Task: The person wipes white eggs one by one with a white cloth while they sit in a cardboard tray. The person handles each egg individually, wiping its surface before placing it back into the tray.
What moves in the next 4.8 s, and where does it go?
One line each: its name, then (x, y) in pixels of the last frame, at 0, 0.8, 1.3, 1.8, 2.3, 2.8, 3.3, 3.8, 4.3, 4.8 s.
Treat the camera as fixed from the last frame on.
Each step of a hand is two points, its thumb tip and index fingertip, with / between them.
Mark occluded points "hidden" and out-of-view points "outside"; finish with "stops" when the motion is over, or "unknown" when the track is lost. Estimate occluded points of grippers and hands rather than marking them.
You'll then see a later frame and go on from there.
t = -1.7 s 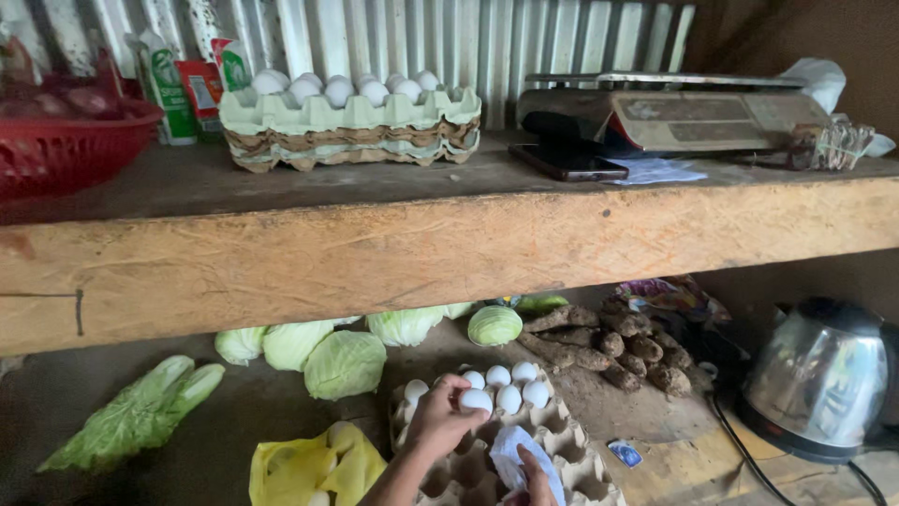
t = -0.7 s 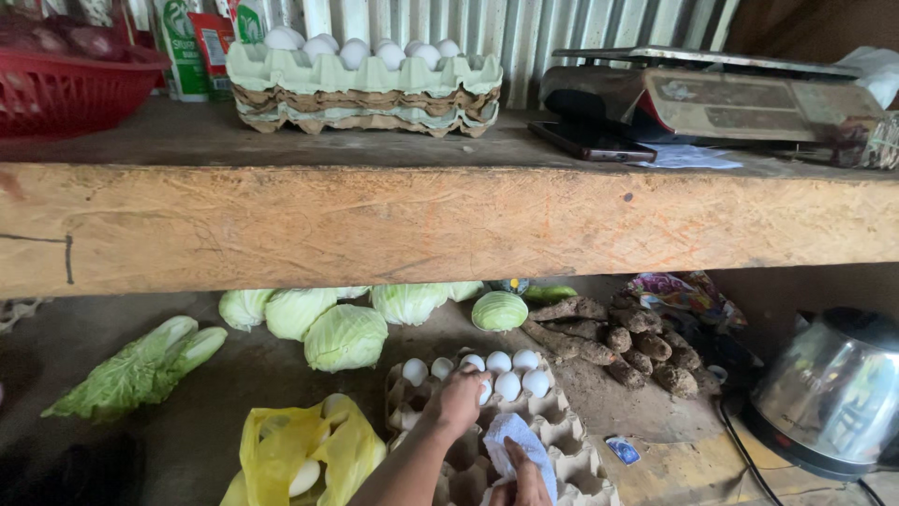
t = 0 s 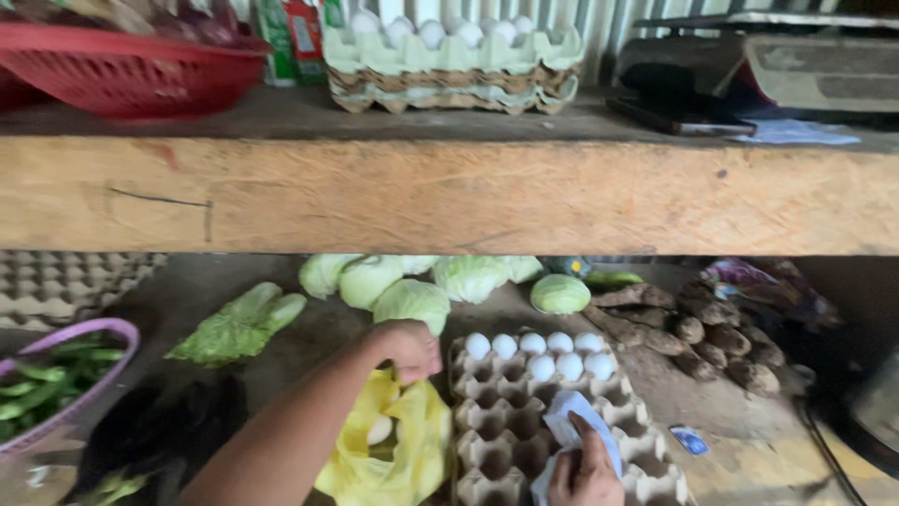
white egg: (379, 430) (381, 419) (535, 422) (548, 446) (545, 442) (545, 434) (543, 430) (541, 427) stops
white cloth: (576, 433) (570, 430) outside (552, 499) (574, 458) (570, 450) (575, 445) stops
left hand: (426, 369)/(425, 370) (371, 432)/(390, 405) (539, 407)/(532, 385) (553, 452)/(555, 422) (555, 447)/(554, 421) (555, 442)/(554, 417) (554, 436)/(542, 412) (548, 433)/(540, 407) (541, 429)/(541, 403) (549, 431)/(548, 409)
right hand: (573, 452)/(575, 415) (566, 445)/(565, 411) (594, 440)/(601, 423) (575, 428)/(575, 417) (575, 438)/(580, 423) (576, 437)/(582, 422) (578, 446)/(588, 423) (572, 444)/(586, 425) (561, 446)/(569, 416) (566, 447)/(572, 420)

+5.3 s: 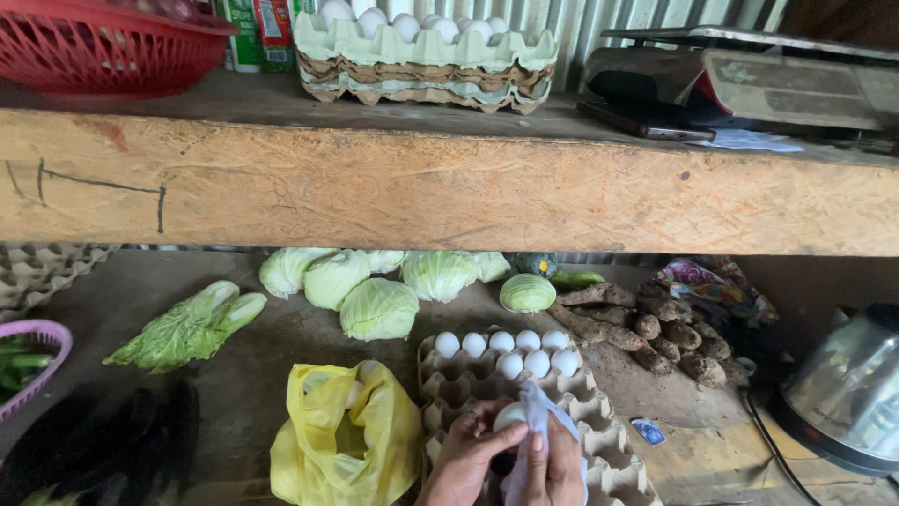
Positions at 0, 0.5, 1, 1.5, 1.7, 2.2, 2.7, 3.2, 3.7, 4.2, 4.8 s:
left hand: (518, 428)/(517, 411) (523, 433)/(521, 411) (523, 431)/(514, 402) (516, 429)/(501, 402) (517, 427)/(503, 398) (519, 429)/(516, 400) (521, 436)/(516, 410) (521, 429)/(520, 412) (522, 438)/(517, 412) stops
right hand: (538, 436)/(546, 407) (541, 436)/(549, 409) (540, 435)/(550, 417) (533, 443)/(541, 425) (536, 446)/(544, 425) (539, 446)/(540, 420) (538, 447)/(537, 418) (535, 439)/(540, 411) (526, 439)/(531, 412) (546, 432)/(551, 419) (545, 433)/(549, 411)

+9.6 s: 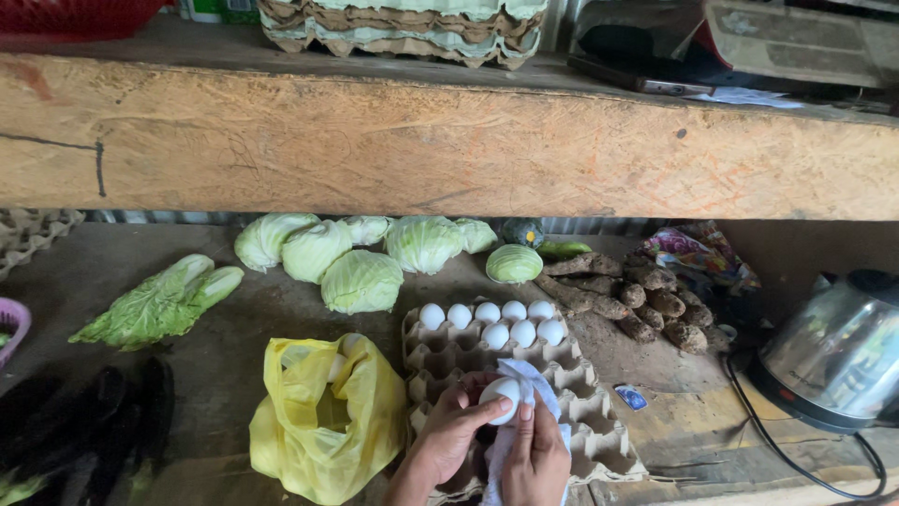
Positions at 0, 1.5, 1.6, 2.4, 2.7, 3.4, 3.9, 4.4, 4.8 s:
left hand: (504, 405)/(504, 384) (504, 401)/(504, 386) (504, 401)/(506, 386) (501, 406)/(495, 365) (503, 410)/(495, 377) stops
right hand: (527, 408)/(528, 389) (521, 411)/(526, 384) (519, 409)/(532, 381) (511, 416)/(520, 388) (516, 420)/(517, 384) (516, 421)/(522, 382) (521, 425)/(522, 385) (528, 425)/(529, 394) (518, 429)/(513, 388)

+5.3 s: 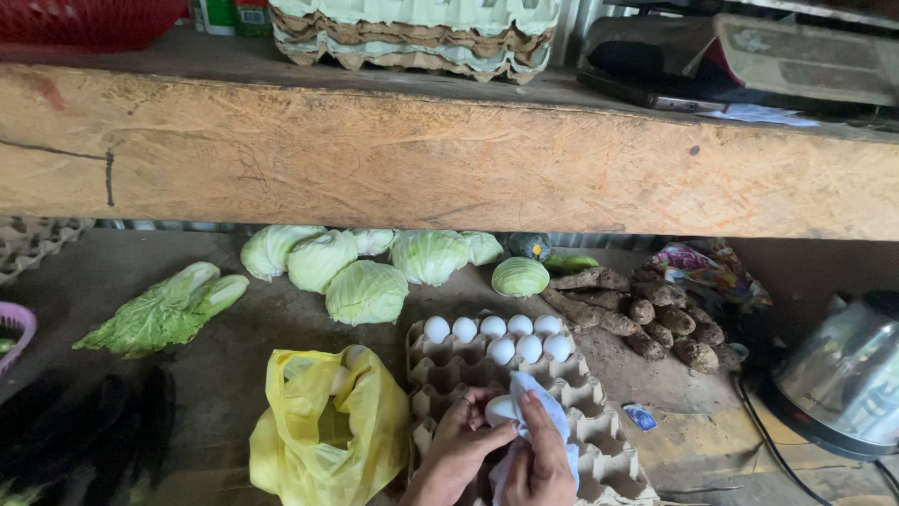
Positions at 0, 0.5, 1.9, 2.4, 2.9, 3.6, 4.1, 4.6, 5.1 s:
white cloth: (530, 426) (536, 429) (532, 443) (528, 453) (528, 435) (532, 418) (527, 430) (524, 446) (512, 440)
left hand: (517, 425)/(506, 395) (506, 404)/(501, 392) (516, 428)/(507, 399) (518, 424)/(508, 395) (524, 427)/(513, 393) (528, 433)/(517, 397) (532, 438)/(523, 404) (529, 436)/(521, 402) (520, 423)/(514, 408)
right hand: (529, 448)/(525, 400) (532, 444)/(535, 395) (532, 446)/(527, 407) (527, 440)/(536, 399) (537, 429)/(545, 399) (532, 420)/(523, 400) (537, 413)/(527, 399) (540, 407)/(523, 395) (536, 404)/(524, 395)

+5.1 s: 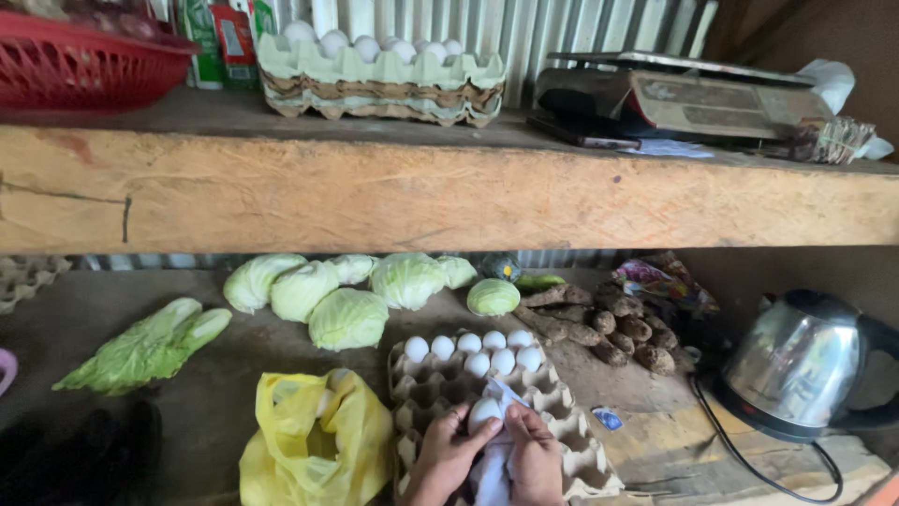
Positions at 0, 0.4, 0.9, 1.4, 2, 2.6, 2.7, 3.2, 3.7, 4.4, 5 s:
white egg: (485, 416) (497, 415) (479, 403) (468, 406) (511, 439) (500, 436) (501, 441) (496, 438) (499, 436) (498, 428) (504, 435)
white cloth: (496, 446) (503, 499) (487, 467) (477, 459) (520, 491) (522, 436) (522, 437) (523, 426) (525, 436) (524, 432) (519, 443)
left hand: (500, 423)/(495, 412) (508, 423)/(500, 406) (482, 421)/(474, 393) (469, 424)/(467, 392) (520, 453)/(514, 423) (515, 448)/(509, 421) (518, 451)/(514, 423) (509, 450)/(506, 421) (516, 447)/(497, 417) (510, 443)/(503, 406) (513, 451)/(504, 415)
right hand: (516, 410)/(505, 403) (526, 411)/(517, 401) (504, 393)/(496, 384) (496, 393)/(489, 390) (529, 426)/(527, 417) (523, 428)/(515, 418) (527, 428)/(521, 415) (520, 427)/(516, 412) (519, 438)/(520, 419) (519, 433)/(519, 423) (529, 419)/(511, 410)

